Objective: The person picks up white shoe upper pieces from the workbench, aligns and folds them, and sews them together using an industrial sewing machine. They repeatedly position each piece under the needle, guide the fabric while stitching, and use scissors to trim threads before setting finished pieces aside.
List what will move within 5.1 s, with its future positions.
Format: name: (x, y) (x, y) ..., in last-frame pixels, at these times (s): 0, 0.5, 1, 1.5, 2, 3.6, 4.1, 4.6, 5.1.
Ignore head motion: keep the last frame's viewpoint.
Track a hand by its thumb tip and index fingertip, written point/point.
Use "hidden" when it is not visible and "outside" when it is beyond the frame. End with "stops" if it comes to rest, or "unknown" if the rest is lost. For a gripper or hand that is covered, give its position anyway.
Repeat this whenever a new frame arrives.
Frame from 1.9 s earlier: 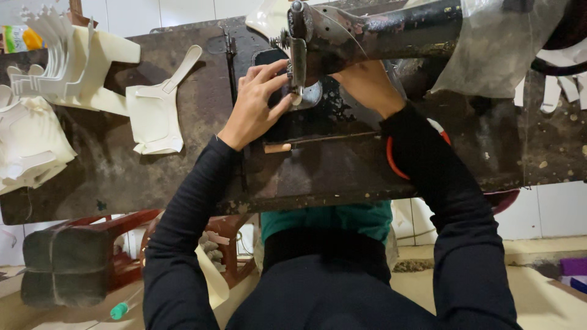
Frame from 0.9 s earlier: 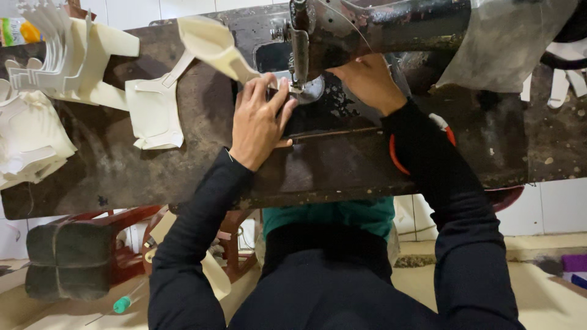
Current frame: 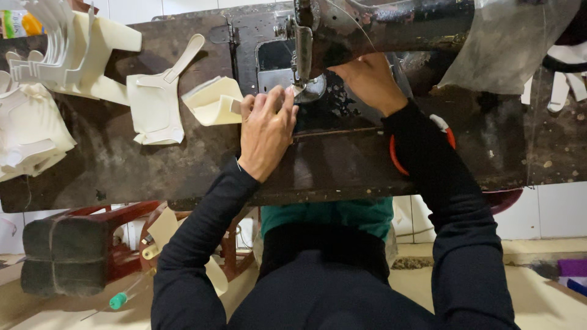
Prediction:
white shoe upper panel with strap: (214, 101) (228, 123) (243, 139) (328, 170) (329, 153) (319, 129) (313, 133) (308, 169) (260, 147)
black sewing machine handwheel: (569, 39) (569, 39) (569, 39) (569, 39) (569, 39) hidden outside outside outside
left hand: (295, 111)/(289, 89) (296, 114)/(296, 91) (308, 120)/(304, 96) (307, 140)/(306, 119) (310, 125)/(304, 104) (296, 108)/(279, 91) (283, 110)/(271, 115) (277, 149)/(268, 151) (230, 123)/(217, 128)
right hand: (330, 65)/(328, 58) (331, 67)/(331, 60) (333, 69)/(333, 69) (328, 109)/(314, 99) (330, 107)/(318, 98) unknown

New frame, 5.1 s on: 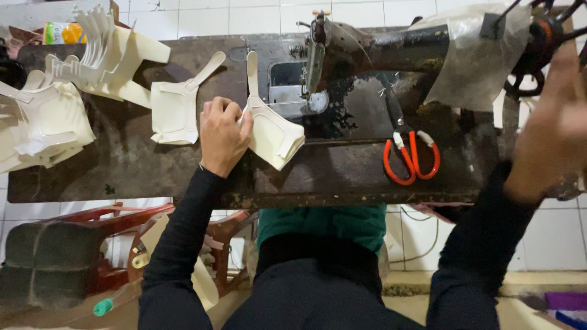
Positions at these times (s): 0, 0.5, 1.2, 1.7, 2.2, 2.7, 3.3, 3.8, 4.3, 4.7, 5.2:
white shoe upper panel with strap: (273, 136) (255, 94) (240, 86) (246, 88) (261, 77) (262, 60) (263, 56) (322, 90) (319, 102) (333, 90) (299, 71)
small white fabric tab: hidden (342, 120) (294, 100) (299, 97) hidden hidden hidden hidden hidden hidden hidden
black sewing machine handwheel: (546, 42) (546, 42) (546, 42) (546, 42) (534, 43) (516, 45) stops
left hand: (250, 112)/(238, 116) (301, 117)/(294, 110) (289, 119)/(283, 112) (293, 118)/(293, 103) (301, 111)/(306, 90) (289, 104)/(291, 93) (295, 100)/(294, 88) (324, 114)/(310, 93) (297, 100)/(294, 82) (301, 107)/(297, 84) (304, 108)/(299, 91)
right hand: (559, 69)/(549, 72) (348, 126)/(349, 113) (298, 96)/(309, 98) (302, 96)/(317, 96) unknown

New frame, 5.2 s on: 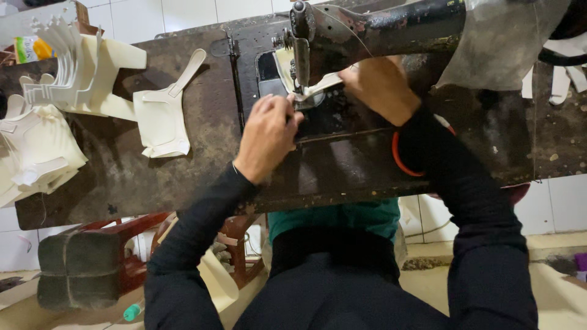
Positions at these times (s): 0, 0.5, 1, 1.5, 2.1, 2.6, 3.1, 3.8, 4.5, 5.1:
white shoe upper panel with strap: (289, 73) (279, 66) (260, 86) (305, 114) (296, 102) (260, 77) (277, 79) (268, 74) stops
white U-shaped shoe overlay piece: hidden hidden hidden hidden hidden hidden hidden (126, 124) (295, 198) (326, 183)
black sewing machine handwheel: (569, 29) (569, 29) (569, 29) (569, 29) (569, 29) hidden hidden hidden outside outside
left hand: (300, 115)/(292, 96) (291, 103)/(292, 82) (302, 124)/(293, 102) (315, 120)/(300, 106) (302, 112)/(293, 90) (297, 105)/(292, 62) (267, 125)/(252, 100) (163, 173)/(154, 178) (292, 196)/(293, 185) (298, 176)/(302, 165)
right hand: (340, 74)/(357, 73) (334, 68)/(331, 65) stops

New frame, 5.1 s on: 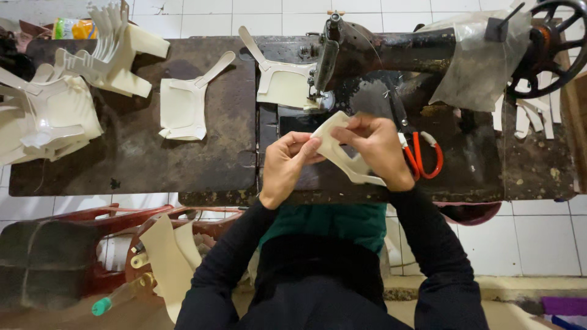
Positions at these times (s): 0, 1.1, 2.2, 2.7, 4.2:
white U-shaped shoe overlay piece: (338, 151) (341, 126) (341, 128) (340, 122) (342, 119)
left hand: (316, 141)/(318, 135) (318, 115)/(317, 108) (317, 116)/(318, 107) (317, 111)/(316, 105) (320, 107)/(318, 97)
right hand: (335, 134)/(340, 132) (343, 58)/(351, 26) (355, 23)/(340, 6) (337, 51)/(338, 34) (348, 78)/(353, 72)

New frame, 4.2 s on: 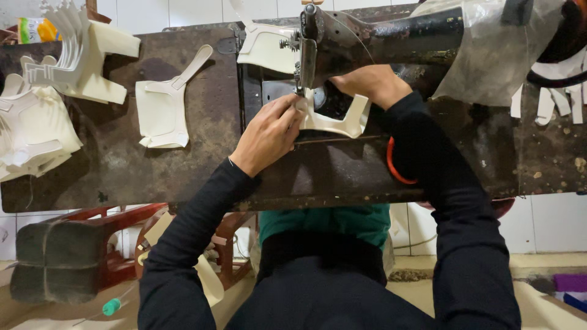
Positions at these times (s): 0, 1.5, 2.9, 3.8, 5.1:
white shoe upper panel with strap: (268, 48) (300, 1) (100, 94) (151, 115) (151, 115)
white U-shaped shoe overlay piece: (330, 125) (320, 116) (320, 116) (333, 124) (335, 118)
red-handled scissors: (394, 158) (382, 128) (251, 188) (401, 139) (410, 157)
left hand: (299, 122)/(296, 111) (289, 13)/(288, 7) (60, 186)/(36, 178) (305, 141)/(305, 123) (327, 135)/(333, 114)
right hand: (335, 77)/(342, 69) (366, 134)/(390, 119) (67, 153)/(78, 135) (378, 152)/(382, 127) (354, 85)/(356, 75)

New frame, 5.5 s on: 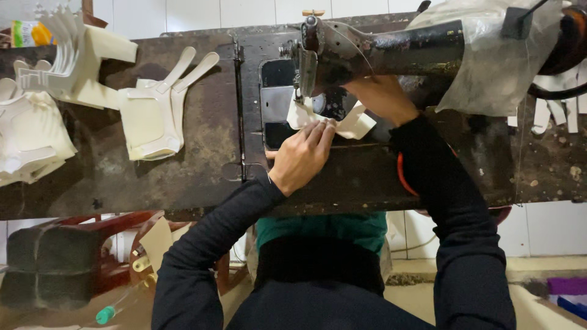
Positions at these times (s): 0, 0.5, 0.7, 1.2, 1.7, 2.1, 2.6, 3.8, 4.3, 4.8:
white U-shaped shoe overlay piece: (328, 123) (328, 115) (326, 115) (314, 125) (308, 126) (309, 119) (309, 119) (313, 106) (302, 107) (293, 95)
left hand: (326, 141)/(330, 119) (328, 133)/(332, 110) (326, 134)/(330, 112) (303, 138)/(315, 120) (300, 134)/(307, 117) (312, 144)/(316, 130) (309, 137)/(314, 124) (311, 121)/(306, 110) (303, 112)/(300, 89) (297, 114)/(295, 97)
right hand: (342, 81)/(342, 75) (346, 89)/(340, 84) (345, 89)/(341, 87) (348, 90)/(348, 89) (335, 151)/(328, 137) (337, 151)/(329, 139) (339, 141)/(334, 129) (332, 143)/(322, 129) (339, 80)/(336, 80) (336, 93)/(331, 94)

